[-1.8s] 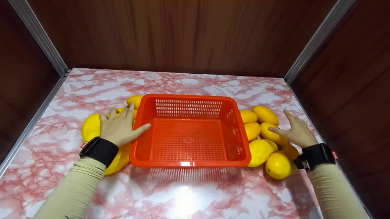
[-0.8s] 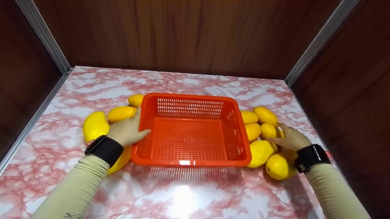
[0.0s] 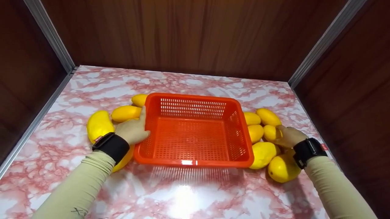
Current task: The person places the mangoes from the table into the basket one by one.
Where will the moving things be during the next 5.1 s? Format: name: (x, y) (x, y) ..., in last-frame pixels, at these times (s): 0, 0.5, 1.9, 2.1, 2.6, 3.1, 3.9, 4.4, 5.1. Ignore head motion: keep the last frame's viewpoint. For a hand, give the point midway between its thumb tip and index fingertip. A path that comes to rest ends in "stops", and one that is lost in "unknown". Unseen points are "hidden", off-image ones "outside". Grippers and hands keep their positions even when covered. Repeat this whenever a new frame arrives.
small yellow mango: (274, 135) (274, 135) (275, 136) (277, 134) (274, 127) (272, 126) (269, 119) (267, 112) (252, 99)
right hand: (275, 132) (271, 132) (271, 130) (276, 129) (276, 122) (274, 120) (273, 115) (271, 106) (256, 93)

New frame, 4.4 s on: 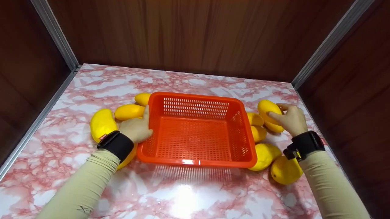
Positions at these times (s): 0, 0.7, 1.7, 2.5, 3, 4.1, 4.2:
small yellow mango: (271, 113) (257, 99) (222, 96) (211, 105) (209, 107) (203, 119) (204, 120)
right hand: (275, 106) (260, 93) (227, 92) (216, 100) (213, 102) (208, 116) (207, 116)

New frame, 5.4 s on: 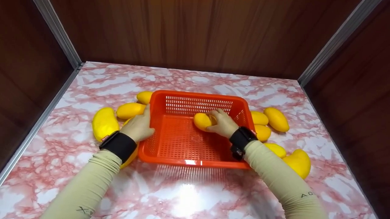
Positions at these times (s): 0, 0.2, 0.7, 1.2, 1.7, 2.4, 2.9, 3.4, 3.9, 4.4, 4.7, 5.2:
right hand: (209, 120) (209, 121) (210, 118) (224, 104) (241, 98) (263, 101) (276, 109) (278, 114) (277, 118) stops

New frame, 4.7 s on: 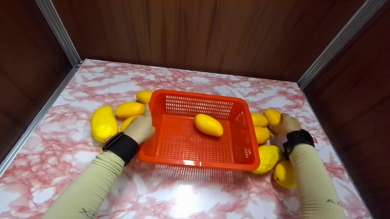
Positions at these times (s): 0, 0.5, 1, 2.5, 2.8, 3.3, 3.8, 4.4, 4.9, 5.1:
small yellow mango: (274, 120) (275, 121) (274, 121) (277, 108) (276, 106) (275, 99) (272, 94) (268, 88) (260, 82) (255, 82)
right hand: (276, 120) (276, 121) (275, 120) (281, 108) (281, 105) (281, 98) (278, 93) (273, 87) (265, 82) (261, 81)

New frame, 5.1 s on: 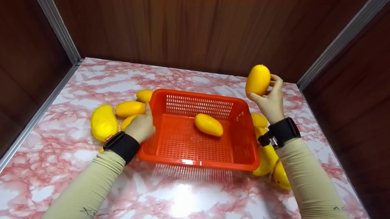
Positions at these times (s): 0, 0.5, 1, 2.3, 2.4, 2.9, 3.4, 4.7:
small yellow mango: (258, 82) (250, 81) (241, 84) (219, 102) (215, 105) (205, 117) (201, 126) (200, 138)
right hand: (262, 82) (253, 82) (245, 85) (222, 102) (219, 105) (210, 115) (204, 125) (206, 136)

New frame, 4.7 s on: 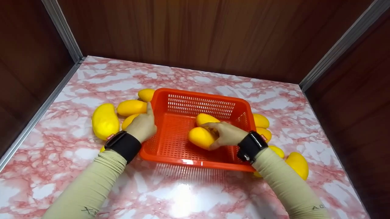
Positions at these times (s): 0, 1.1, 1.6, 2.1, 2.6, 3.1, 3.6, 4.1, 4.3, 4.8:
right hand: (207, 136) (208, 138) (207, 139) (212, 136) (222, 125) (244, 120) (265, 125) (279, 138) (283, 144) (287, 151)

